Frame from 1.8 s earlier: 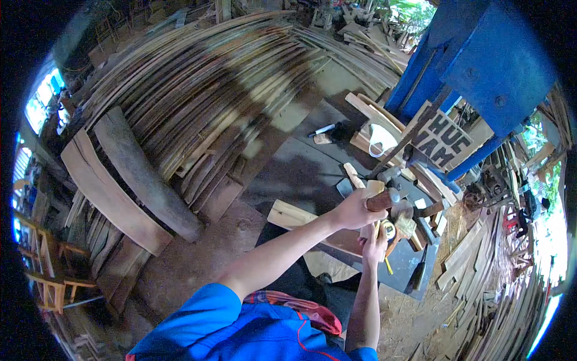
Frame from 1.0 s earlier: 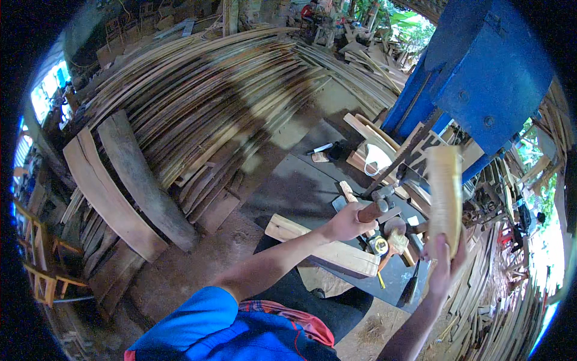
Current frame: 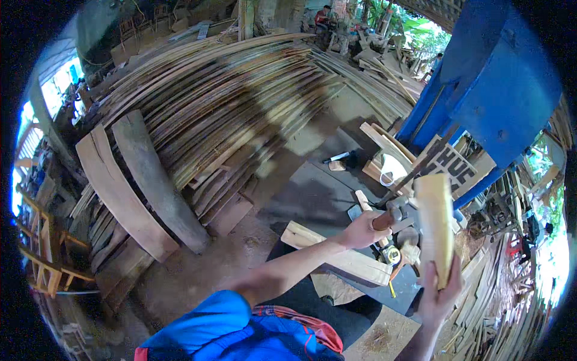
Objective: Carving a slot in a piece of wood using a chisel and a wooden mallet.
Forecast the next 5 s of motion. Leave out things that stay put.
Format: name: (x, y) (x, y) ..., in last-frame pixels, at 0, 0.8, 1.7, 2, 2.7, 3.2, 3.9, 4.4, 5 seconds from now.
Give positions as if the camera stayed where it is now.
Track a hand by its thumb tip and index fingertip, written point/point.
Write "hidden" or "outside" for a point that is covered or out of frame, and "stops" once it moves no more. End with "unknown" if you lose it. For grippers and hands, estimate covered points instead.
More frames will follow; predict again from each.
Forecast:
chisel with round wooden handle: (374, 226) (370, 226) (370, 228) (371, 228) (353, 238) (321, 222) (327, 216) (323, 212) (319, 208)
yellowish wooden block mallet: (435, 228) (419, 236) (455, 239) (420, 235) (382, 226) (372, 233) stops
left hand: (391, 231)/(388, 230) (387, 232)/(378, 233) (384, 234)/(384, 233) (386, 235)/(383, 236) (371, 245)/(361, 247) (333, 215)/(324, 220) (340, 214)/(330, 217) (334, 207)/(325, 211) (324, 196)/(317, 202)
right hand: (425, 263)/(436, 249) (418, 264)/(428, 249) (436, 273)/(448, 257) (423, 268)/(434, 254) (378, 244)/(384, 238) (372, 244)/(369, 242) (370, 243)/(367, 243) stops

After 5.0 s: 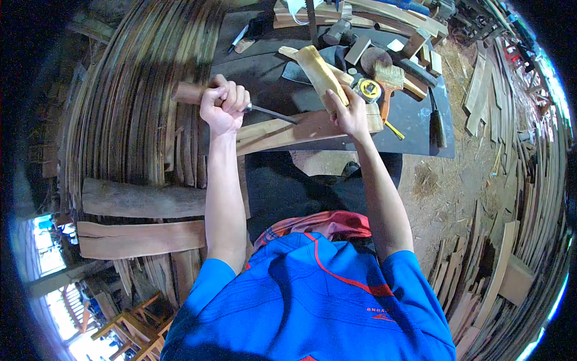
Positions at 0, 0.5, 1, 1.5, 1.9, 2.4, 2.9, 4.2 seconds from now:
chisel with round wooden handle: (228, 101) (234, 100) (285, 98) (295, 86) (293, 87) (245, 149) (225, 159) (230, 114)
yellowish wooden block mallet: (322, 78) (321, 72) outside (307, 59) (322, 69) (316, 59) (317, 75) (315, 78)
left hand: (221, 86)/(221, 97) (243, 87)/(240, 98) (304, 91)/(297, 102) (320, 77)/(320, 83) (315, 77)/(317, 81) (272, 145)/(264, 146) (213, 156)/(229, 156) (218, 99)/(228, 113)
right hand: (328, 92)/(331, 90) (328, 87)/(330, 88) (397, 43)/(403, 22) (359, 123)/(368, 77) (360, 125)/(380, 76) (325, 79)/(324, 79) (323, 92)/(326, 91) (319, 95)/(325, 93)

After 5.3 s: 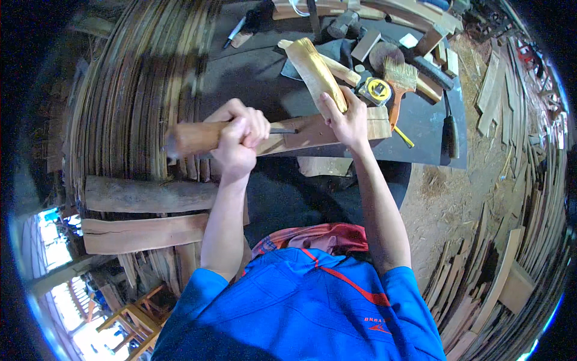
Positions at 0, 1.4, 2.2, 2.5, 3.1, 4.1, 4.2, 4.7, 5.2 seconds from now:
chisel with round wooden handle: (227, 134) (319, 85) (311, 87) (217, 119) (224, 119) (222, 115) (223, 115) (297, 81) (309, 82)
yellowish wooden block mallet: (316, 77) (453, 31) (379, 64) (425, 76) (394, 129) (375, 142) (375, 141) (549, 110) (405, 28)
left hand: (240, 115)/(242, 130) (345, 89)/(333, 93) (339, 93)/(332, 97) (209, 98)/(217, 113) (213, 99)/(222, 111) (218, 98)/(222, 110) (219, 98)/(223, 111) (327, 72)/(321, 87) (336, 79)/(329, 80)
right hand: (321, 96)/(327, 95) (489, 125)/(484, 85) (429, 139)/(446, 95) (455, 140)/(453, 112) (412, 162)/(410, 146) (390, 175)/(391, 158) (389, 174)/(390, 157) (533, 174)/(516, 114) (495, 112)/(509, 66)

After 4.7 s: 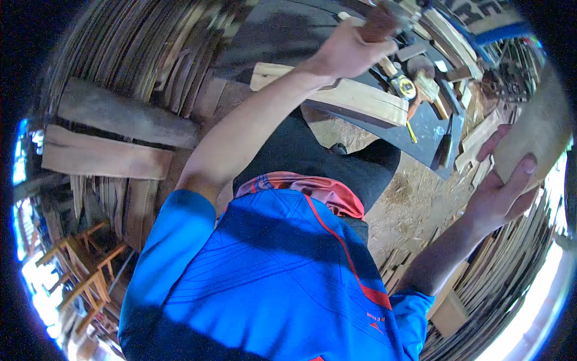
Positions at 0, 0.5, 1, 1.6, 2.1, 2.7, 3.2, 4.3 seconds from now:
chisel with round wooden handle: (363, 43) (375, 49) (333, 52) (259, 65) (266, 50) (278, 51) (325, 35) (358, 52)
yellowish wooden block mallet: (539, 131) (470, 55) (492, 75) (378, 55) (379, 55) (380, 56) (455, 28) (430, 43)
left hand: (392, 49)/(380, 58) (403, 57)/(389, 56) (358, 61)/(350, 67) (266, 56)/(261, 65) (259, 36)/(256, 46) (277, 36)/(273, 49) (353, 35)/(343, 47) (382, 62)/(372, 63)
right hand: (526, 157)/(519, 129) (507, 123)/(521, 106) (487, 111)/(479, 100) (383, 69)/(378, 69) (381, 69)/(382, 67) (381, 70)/(381, 67) (467, 74)/(473, 60) (448, 98)/(466, 87)

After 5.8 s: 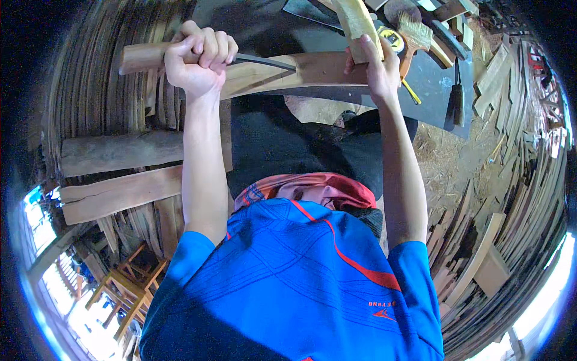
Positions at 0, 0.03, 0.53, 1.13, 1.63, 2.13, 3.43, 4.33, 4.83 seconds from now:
chisel with round wooden handle: (200, 54) (199, 54) (198, 57) (201, 73) (204, 50) (204, 54) (265, 41) (203, 73) (211, 50)
yellowish wooden block mallet: (358, 24) (357, 25) (356, 25) (357, 25) (356, 24) (355, 23) outside (346, 20) (344, 14)
left hand: (187, 40)/(195, 50) (187, 38)/(195, 49) (177, 40)/(186, 50) (191, 62)/(200, 69) (193, 37)/(200, 47) (200, 36)/(205, 49) (275, 12)/(270, 27) (198, 63)/(203, 72) (220, 33)/(215, 49)
right hand: (364, 39)/(360, 39) (364, 39)/(360, 39) (362, 39)/(359, 37) (364, 39)/(359, 36) (362, 39)/(357, 36) (361, 39)/(358, 36) (299, 40)/outside (353, 36)/(353, 37) (349, 35)/(350, 30)

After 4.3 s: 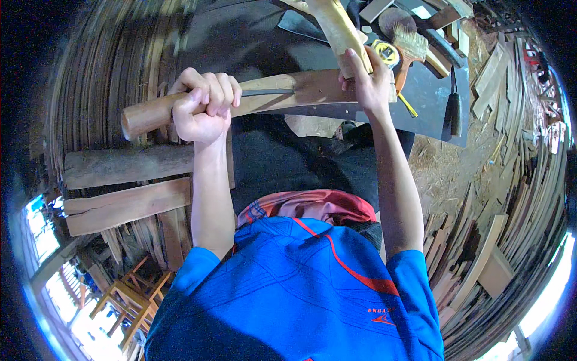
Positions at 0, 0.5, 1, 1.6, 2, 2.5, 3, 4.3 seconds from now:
chisel with round wooden handle: (200, 101) (207, 78) (205, 98) (204, 120) (200, 111) (202, 96) (201, 83) (242, 79)
yellowish wooden block mallet: (342, 34) (339, 30) (76, 96) (339, 31) (338, 31) (338, 30) (337, 32) outside
left hand: (194, 91)/(200, 100) (214, 60)/(211, 76) (221, 61)/(217, 76) (195, 108)/(203, 116) (190, 99)/(197, 108) (193, 87)/(202, 96) (188, 62)/(195, 77) (266, 63)/(261, 73)
right hand: (349, 52)/(349, 51) (344, 52)/(345, 46) (121, 107)/outside (348, 49)/(350, 44) (350, 48)/(349, 46) (348, 50)/(348, 44) (348, 52)/(349, 47) (338, 121)/outside

